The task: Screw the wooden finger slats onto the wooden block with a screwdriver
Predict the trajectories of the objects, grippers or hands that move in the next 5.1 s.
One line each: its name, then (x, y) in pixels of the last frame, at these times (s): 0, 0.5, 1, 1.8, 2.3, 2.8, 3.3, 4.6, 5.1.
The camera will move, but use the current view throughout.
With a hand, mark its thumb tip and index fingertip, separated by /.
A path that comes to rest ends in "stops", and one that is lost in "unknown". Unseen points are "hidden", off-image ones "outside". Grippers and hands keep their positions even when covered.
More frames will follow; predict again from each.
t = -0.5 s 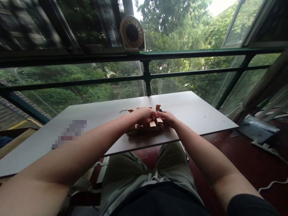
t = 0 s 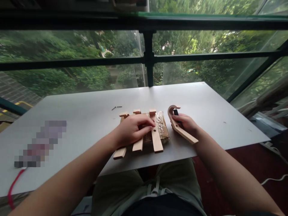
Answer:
black screwdriver: (176, 113) (170, 117) (168, 117) (170, 117) (172, 114) (169, 117) (166, 117) (165, 117) (173, 112)
hooked wooden finger slat: (179, 129) (174, 136) (171, 135) (174, 134) (176, 132) (171, 134) (168, 134) (168, 133) (174, 132)
left hand: (152, 127)/(154, 128) (149, 130)/(153, 131) (150, 129)/(153, 130) (150, 128)/(153, 130) (149, 128)/(152, 130) (150, 127)/(153, 130) (149, 129)/(153, 130) (131, 120)/(133, 120) (139, 116)/(141, 103)
right hand: (171, 117)/(173, 119) (165, 119)/(167, 124) (162, 119)/(166, 125) (165, 117)/(166, 123) (166, 114)/(165, 120) (162, 119)/(165, 125) (159, 118)/(163, 124) (159, 118)/(163, 125) (165, 113)/(169, 120)

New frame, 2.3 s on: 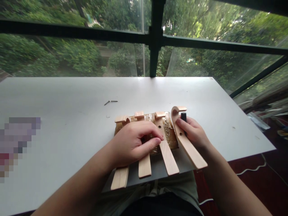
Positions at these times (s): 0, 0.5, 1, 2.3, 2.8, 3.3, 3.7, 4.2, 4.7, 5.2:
black screwdriver: (184, 118) (178, 121) (175, 121) (174, 120) (188, 118) (181, 144) (170, 169) (167, 168) (174, 173) (196, 162)
hooked wooden finger slat: (184, 140) (178, 141) (175, 140) (175, 139) (185, 141) (165, 144) (162, 138) (162, 137) (163, 145) (163, 145)
hooked wooden finger slat: (164, 144) (164, 144) (164, 144) (164, 144) (164, 144) (153, 142) (154, 140) (153, 140) (153, 145) (153, 145)
left hand: (158, 140)/(161, 141) (159, 139)/(162, 141) (158, 140)/(162, 141) (135, 132)/(139, 134) (148, 128)/(153, 111) (151, 116)/(153, 113) (151, 117)/(153, 114) (154, 118)/(157, 113) (132, 103)/(138, 94) (111, 110)/(111, 108)
right hand: (176, 119)/(173, 124) (170, 123)/(172, 129) (167, 122)/(170, 129) (166, 122)/(170, 129) (178, 119)/(179, 126) (168, 147)/(163, 140) (166, 173)/(152, 157) (163, 173)/(148, 153) (165, 185)/(157, 149) (183, 162)/(176, 152)

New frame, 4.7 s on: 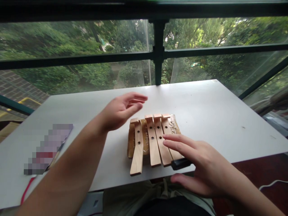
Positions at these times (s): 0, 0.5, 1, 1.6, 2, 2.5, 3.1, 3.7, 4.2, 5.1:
black screwdriver: (180, 164) (199, 154) (198, 154) (207, 158) (207, 154) (213, 151) (217, 147) (179, 117) (174, 121) (172, 121)
small dark screw: (121, 111) (122, 111) (127, 116) (136, 127) (148, 140) (162, 136) (161, 137) (161, 136) (159, 135) hidden
left hand: (142, 107)/(146, 100) (124, 115)/(124, 114) (123, 111)/(120, 110) (116, 110)/(114, 108) (144, 145)/(147, 143) (157, 140)/(159, 141) (158, 139)/(158, 141) (159, 137)/(160, 132) (159, 137)/(160, 132) (160, 138)/(161, 135)
right hand: (173, 175)/(164, 144) (188, 155)/(181, 146) (187, 155)/(179, 148) (192, 158)/(186, 151) (191, 155)/(188, 151) (196, 151)/(195, 150) (199, 150)/(197, 146) (178, 117)/(173, 118) (177, 119)/(173, 122) (173, 123)/(170, 123)

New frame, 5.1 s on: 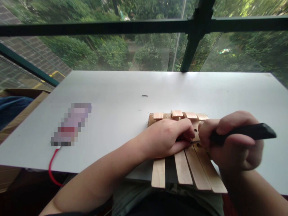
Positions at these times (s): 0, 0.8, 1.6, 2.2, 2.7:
black screwdriver: (234, 135) (234, 142) (225, 140) (226, 136) (232, 143)
left hand: (188, 143)/(190, 139) (190, 143)/(191, 146) (192, 144)/(190, 144) (194, 148)/(190, 145) (193, 143)/(195, 145)
right hand: (241, 141)/(224, 134) (221, 147)/(212, 145) (210, 150)/(205, 148) (215, 145)/(207, 142) (236, 153)/(258, 111)

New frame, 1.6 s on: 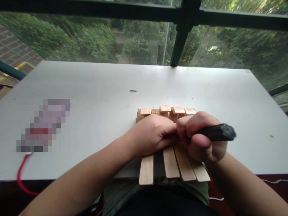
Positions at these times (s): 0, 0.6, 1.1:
black screwdriver: (209, 133) (210, 129) (215, 136)
right hand: (194, 144)/(191, 142) (200, 139)/(193, 136) (218, 146)/(239, 102)

